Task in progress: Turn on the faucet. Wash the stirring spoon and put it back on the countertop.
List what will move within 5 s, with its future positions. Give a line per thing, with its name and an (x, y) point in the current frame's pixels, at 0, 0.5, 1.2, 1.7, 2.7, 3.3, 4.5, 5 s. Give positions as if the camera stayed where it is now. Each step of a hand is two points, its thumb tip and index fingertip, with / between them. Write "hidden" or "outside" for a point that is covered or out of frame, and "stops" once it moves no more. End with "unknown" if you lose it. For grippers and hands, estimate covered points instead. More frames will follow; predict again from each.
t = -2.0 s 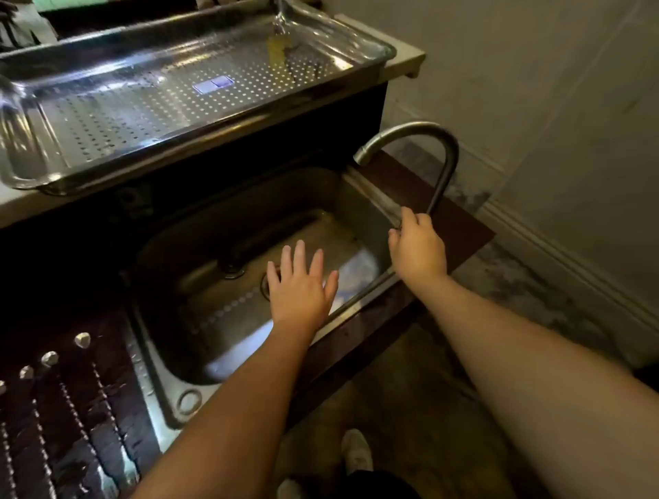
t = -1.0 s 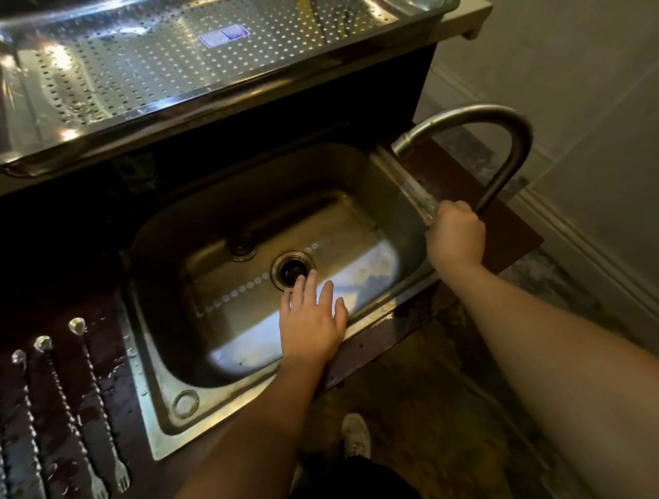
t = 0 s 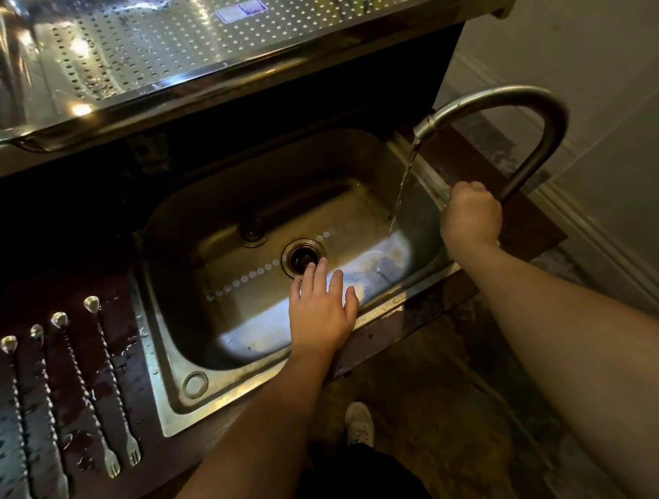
metal faucet lever handle: (459, 206) (459, 206) (454, 209) (452, 220) stops
twisted metal bar spoon with fork end: (114, 379) (114, 379) (114, 379) (114, 379) (114, 379) (112, 359) (147, 300) (250, 269)
left hand: (347, 289)/(335, 275) (347, 289)/(335, 276) (346, 290)/(331, 276) (275, 284)/(256, 262) (106, 396)/(95, 402) (103, 399)/(111, 396) (116, 342)/(132, 336) (215, 297)/(226, 286)
right hand: (462, 207)/(462, 200) (460, 206)/(463, 199) (440, 211)/(446, 212) (321, 266)/(326, 241) (115, 350)/(134, 363) (93, 348)/(109, 345) (138, 281)/(149, 295) (259, 247)/(258, 260)

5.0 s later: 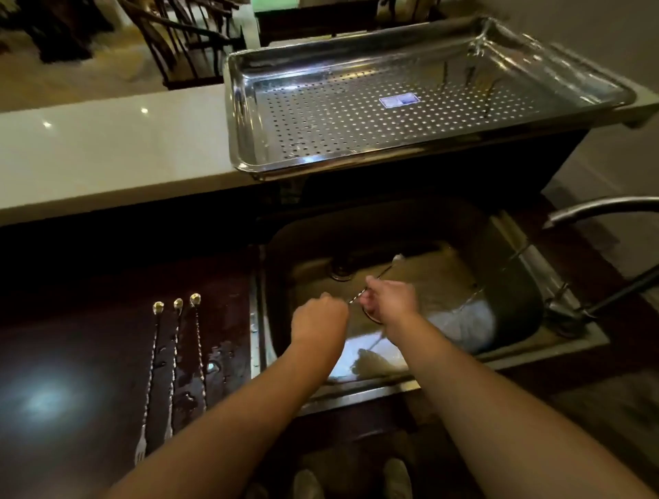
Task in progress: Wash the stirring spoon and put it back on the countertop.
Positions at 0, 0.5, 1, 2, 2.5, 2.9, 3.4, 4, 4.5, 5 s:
twisted metal bar spoon with fork end: (355, 298) (378, 293) (406, 303) (407, 304) (409, 303) (416, 305) (444, 304) (526, 290) (552, 277) (538, 281)
left hand: (325, 315)/(333, 308) (401, 313)/(407, 313) (402, 298)/(395, 294) (405, 301)/(406, 298) (411, 299)/(411, 299) (416, 305)/(416, 305) (442, 305)/(439, 303) (492, 293)/(503, 297) (518, 280)/(526, 284) (497, 288)/(511, 293)
right hand: (367, 282)/(366, 293) (405, 279)/(403, 282) (429, 298)/(417, 301) (456, 293)/(449, 298) (476, 286)/(458, 296) (450, 293)/(447, 299) (462, 295)/(459, 302) (519, 286)/(509, 293) (548, 273)/(535, 277) (522, 277)/(510, 286)

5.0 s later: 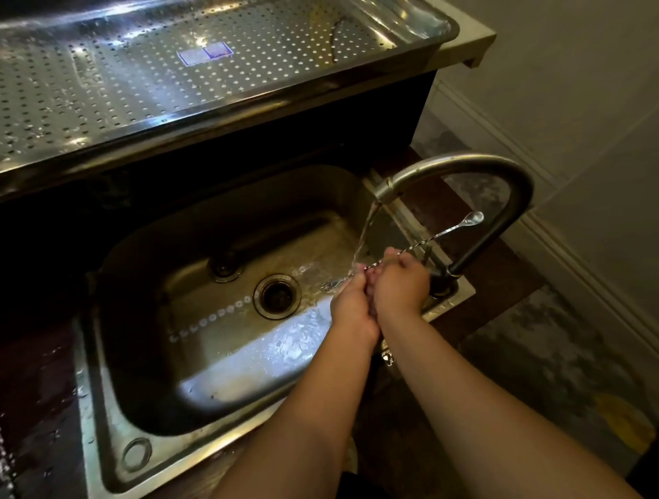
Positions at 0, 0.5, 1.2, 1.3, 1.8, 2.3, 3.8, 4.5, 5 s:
twisted metal bar spoon with fork end: (402, 252) (304, 288) (215, 311) (195, 320) (58, 400) (43, 434) (44, 441) stops
twisted metal bar spoon with fork end: (5, 466) (5, 466) (5, 466) (5, 466) (5, 466) (5, 466) (7, 469) (4, 425) (179, 341)
left hand: (367, 267)/(380, 269) (284, 304)/(291, 311) (204, 328)/(209, 328) (188, 338)/(193, 339) (57, 433)/(73, 440) (25, 463)/(43, 463) outside outside (144, 384)/(158, 376)
right hand: (387, 250)/(375, 264) (301, 279)/(293, 297) (212, 283)/(207, 308) (192, 283)/(191, 299) (50, 360)/(63, 364) (30, 395)/(54, 396) outside/(14, 421) (4, 373)/(13, 389) (195, 301)/(191, 316)

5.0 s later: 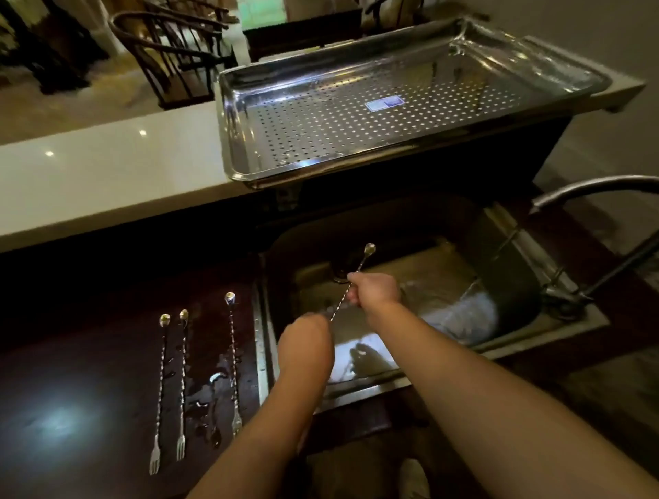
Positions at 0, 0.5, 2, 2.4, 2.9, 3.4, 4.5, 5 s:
twisted metal bar spoon with fork end: (338, 307) (381, 293) (405, 297) (411, 296) (425, 294) (486, 278) (539, 266) (442, 288)
left hand: (312, 332)/(317, 331) (391, 293)/(373, 285) (392, 295)/(397, 292) (400, 296)/(401, 297) (417, 297)/(415, 295) (470, 282)/(474, 283) (520, 272)/(533, 282) (431, 292)/(434, 295)
right hand: (348, 280)/(349, 289) (403, 272)/(404, 276) (429, 291)/(430, 296) (474, 283)/(468, 289) (449, 281)/(447, 290) (502, 271)/(497, 276) (546, 260)/(532, 260) (443, 280)/(434, 288)

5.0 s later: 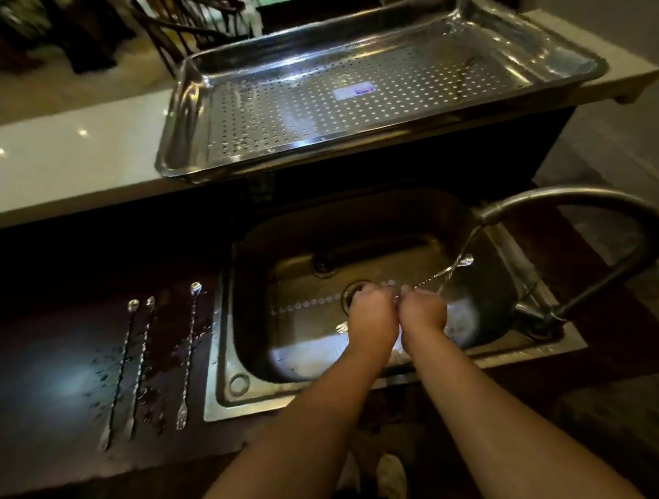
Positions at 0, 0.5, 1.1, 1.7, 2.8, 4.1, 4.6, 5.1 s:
twisted metal bar spoon with fork end: (404, 294) (302, 292) (175, 340) (164, 359) stops
twisted metal bar spoon with fork end: (140, 367) (140, 367) (140, 367) (140, 367) (143, 369) (282, 317) (360, 297) (386, 307)
left hand: (388, 298)/(393, 301) (295, 299)/(299, 309) (168, 355)/(171, 370) (143, 371)/(155, 374) (141, 392)/(136, 398) (257, 334)/(259, 334) (346, 302)/(359, 307) (377, 301)/(379, 307)
right hand: (406, 285)/(396, 294) (301, 280)/(297, 291) (174, 313)/(171, 330) (159, 330)/(171, 339) (143, 349)/(151, 346) (297, 296)/(294, 306) (373, 285)/(369, 292) (402, 298)/(397, 307)

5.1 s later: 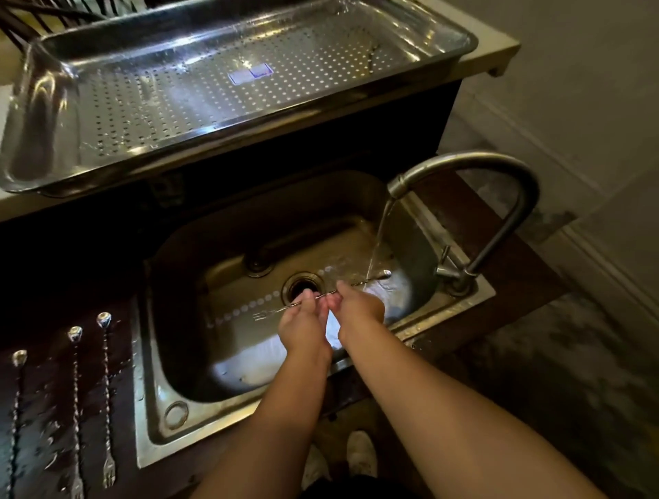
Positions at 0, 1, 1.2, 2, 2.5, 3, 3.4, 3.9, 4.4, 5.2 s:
twisted metal bar spoon with fork end: (322, 295) (315, 291) (321, 290) (403, 252) (429, 240) (355, 269) (267, 295) (187, 330) (50, 417) (41, 429)
left hand: (312, 292)/(315, 297) (297, 293)/(296, 297) (313, 288)/(313, 289) (387, 253)/(396, 256) (416, 241)/(428, 247) (323, 283)/(325, 291) (259, 305)/(260, 307) (177, 347)/(188, 352) (32, 437)/(55, 439) (12, 449)/(36, 444)
right hand: (337, 283)/(333, 294) (363, 270)/(358, 275) (343, 274)/(337, 288) (406, 246)/(401, 254) (436, 232)/(424, 242) (361, 261)/(350, 272) (269, 282)/(265, 299) (181, 301)/(177, 318) (50, 379)/(42, 411) (39, 393)/(49, 405)

